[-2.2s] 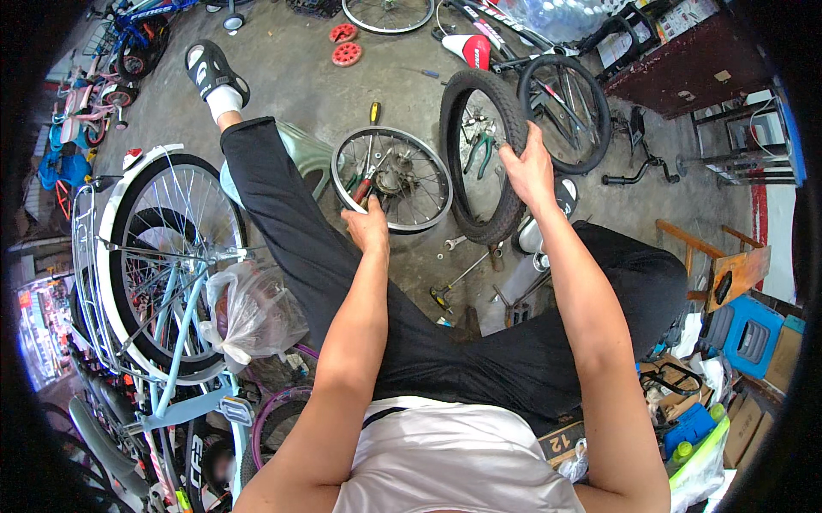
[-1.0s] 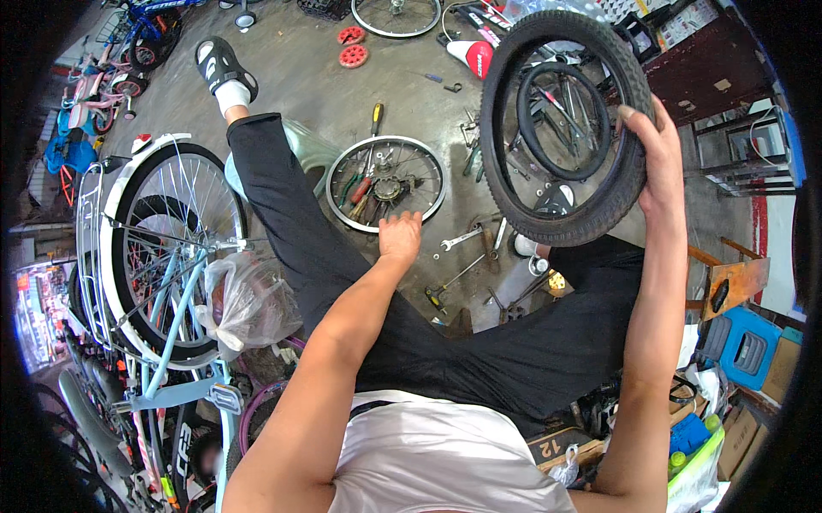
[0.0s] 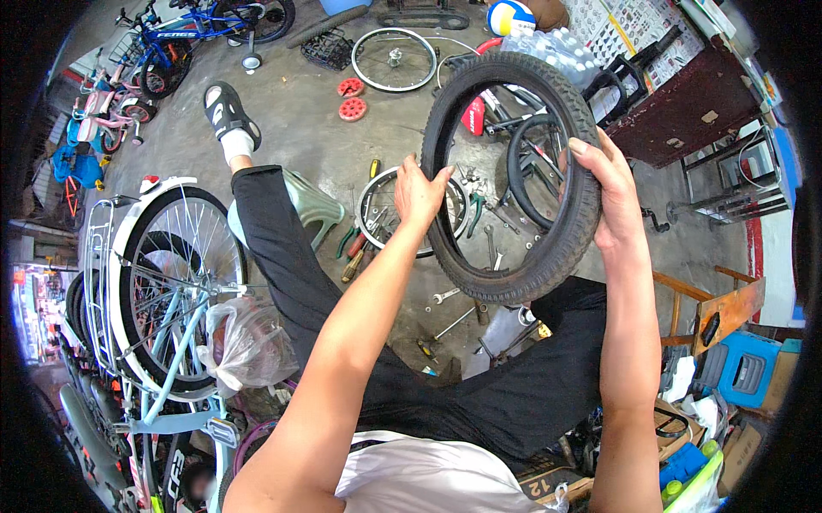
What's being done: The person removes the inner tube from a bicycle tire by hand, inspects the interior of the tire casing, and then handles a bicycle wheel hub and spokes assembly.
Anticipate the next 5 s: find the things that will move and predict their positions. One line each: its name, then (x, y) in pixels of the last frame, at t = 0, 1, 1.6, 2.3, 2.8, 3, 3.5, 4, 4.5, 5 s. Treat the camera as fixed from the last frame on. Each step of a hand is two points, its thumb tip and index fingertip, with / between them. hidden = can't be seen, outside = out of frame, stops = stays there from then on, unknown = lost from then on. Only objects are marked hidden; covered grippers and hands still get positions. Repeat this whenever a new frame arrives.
black knobby bicycle tire: (511, 177) (558, 219) (579, 214) (588, 223) (615, 233) (620, 229) (624, 250) (619, 221) (577, 177) (434, 137)
left hand: (447, 169)/(408, 157) (447, 224)/(443, 232) (468, 236)/(465, 248) (470, 243)/(472, 252) (485, 247)/(486, 246) (485, 247)/(488, 250) (482, 242)/(487, 233) (478, 247)/(476, 227) (481, 251)/(466, 232) (461, 257)/(457, 240)
right hand: (575, 145)/(568, 129) (591, 164)/(576, 170) (486, 228)/(481, 232) (494, 234)/(485, 229) (512, 232)/(496, 221) (518, 237)/(501, 223) (516, 234)/(501, 221) (512, 236)/(499, 228) (511, 238)/(500, 235) (523, 174)/(532, 171)

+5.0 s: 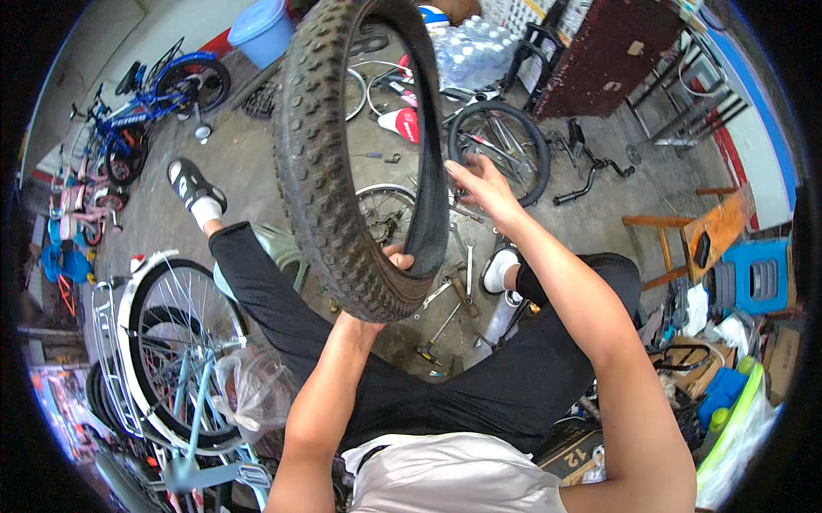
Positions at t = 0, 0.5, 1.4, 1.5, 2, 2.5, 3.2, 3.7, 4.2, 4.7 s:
black knobby bicycle tire: (362, 156) (372, 187) (316, 251) (337, 219) (334, 239) (443, 208) (337, 156) (327, 163) (307, 214) (408, 233)
left hand: (413, 255)/(411, 242) (402, 269)/(408, 271) (407, 219)/(412, 213) (404, 221)/(410, 214) (396, 219)/(403, 215) (404, 223)/(412, 219) (408, 221)/(415, 225) (403, 229)/(412, 230) (381, 236)/(409, 238) (358, 223)/(364, 216)
right hand: (453, 164)/(468, 159) (446, 190)/(447, 176) (435, 221)/(425, 204) (438, 224)/(423, 207) (440, 224)/(420, 211) (439, 197)/(433, 184) (454, 194)/(448, 188) (450, 203)/(437, 192) (433, 179)/(445, 161) (460, 185)/(463, 153)

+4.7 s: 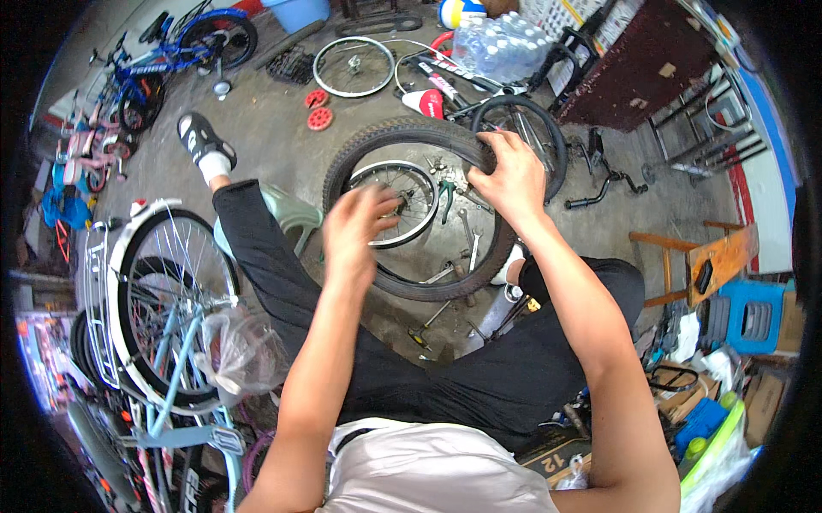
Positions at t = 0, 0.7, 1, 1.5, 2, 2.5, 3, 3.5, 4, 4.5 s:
black knobby bicycle tire: (421, 208) (428, 218) (422, 230) (439, 216) (450, 188) (451, 224) outside (281, 35) stops
left hand: (372, 191)/(378, 186) (428, 134)/(435, 145) (428, 140)/(433, 152) (426, 145)/(440, 151) (399, 251)/(385, 265) (387, 261)/(399, 270) (207, 65)/(223, 76) (383, 219)/(392, 222) (398, 253)/(387, 240) (400, 257)/(394, 247)
right hand: (479, 168)/(486, 136) (475, 175)/(481, 143) (474, 181)/(480, 151) (473, 186)/(482, 138) (504, 153)/(512, 128) (508, 166)/(511, 168) outside (471, 108)/(465, 108) (484, 141)/(484, 122) (487, 142)/(490, 123)

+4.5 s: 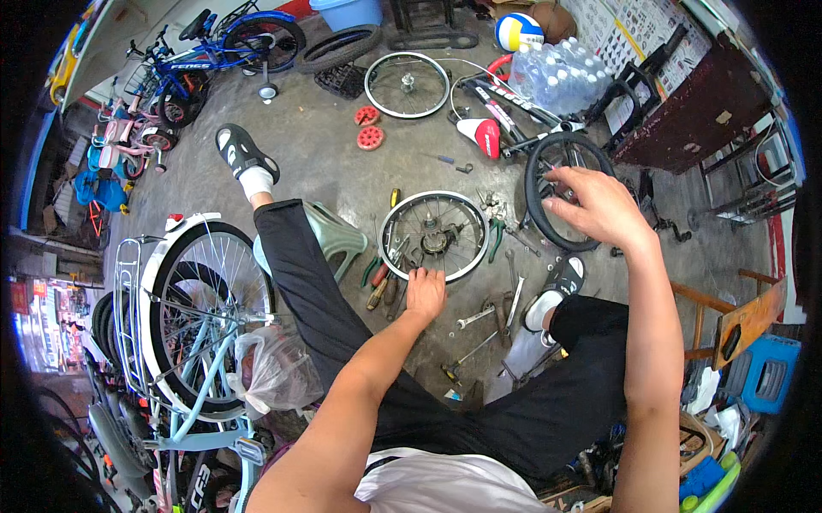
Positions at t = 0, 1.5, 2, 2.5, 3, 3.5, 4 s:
small spoked wheel rim with hub and drum brake: (434, 237) (434, 249) (439, 260) (442, 278) (447, 274) (457, 269) (434, 273)
left hand: (442, 291)/(437, 281) (441, 270)/(435, 270) (446, 287)/(434, 283) (397, 262)/(395, 261) (412, 264)/(413, 269) (414, 261)/(411, 264) (416, 249)/(427, 236)
right hand: (552, 204)/(556, 180) (538, 212)/(542, 189) (471, 290)/(477, 277) (470, 284)/(469, 285) (470, 277)/(468, 285) (464, 237)/(463, 249) (444, 269)/(450, 268)

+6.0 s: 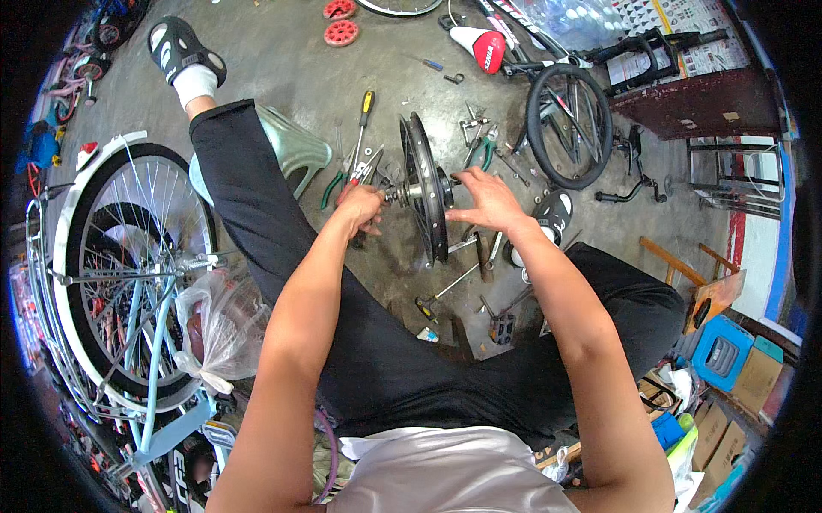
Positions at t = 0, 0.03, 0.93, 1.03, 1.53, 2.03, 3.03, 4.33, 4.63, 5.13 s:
left hand: (385, 194)/(386, 207) (384, 193)/(386, 207) (392, 180)/(390, 199) (389, 178)/(386, 198) (386, 178)/(385, 198) (385, 177)/(385, 199) (383, 173)/(381, 194) (377, 171)/(375, 191) (384, 173)/(383, 196) (391, 176)/(386, 197)
right hand: (447, 221)/(459, 176) (444, 221)/(458, 178) (469, 187)/(466, 204) (467, 191)/(465, 203) (466, 191)/(465, 202) (459, 193)/(466, 193) (466, 172)/(465, 198) (451, 208)/(467, 188) (439, 205)/(472, 191) (474, 167)/(468, 204)

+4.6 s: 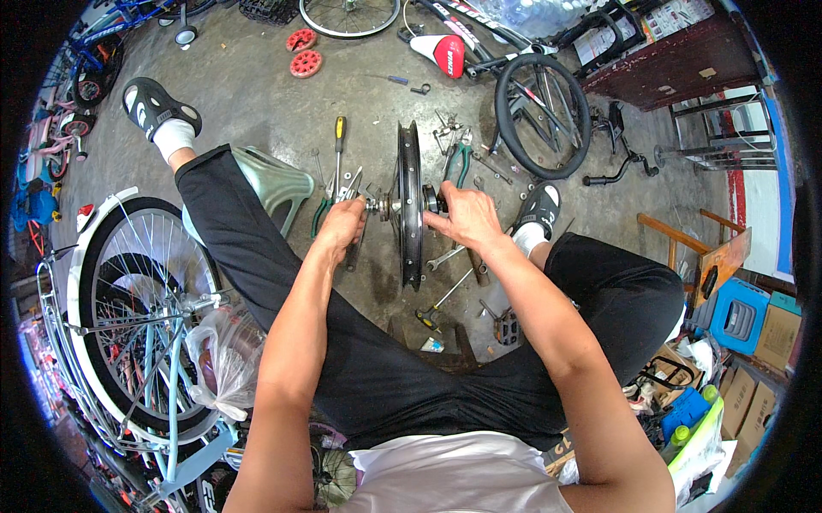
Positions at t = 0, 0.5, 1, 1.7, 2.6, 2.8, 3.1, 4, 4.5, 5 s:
small spoked wheel rim with hub and drum brake: (408, 204) (409, 210) (406, 207) (406, 217) (412, 214) (412, 209) (412, 208) (412, 212) (406, 216) (405, 222)
right hand: (417, 220)/(450, 200) (448, 176)/(449, 212) (448, 178)/(449, 210) (442, 223)/(441, 215) (441, 233)/(444, 207) (442, 234)/(440, 190) (446, 230)/(436, 183) (424, 205)/(437, 156) (427, 208)/(436, 165) (432, 199)/(442, 178)

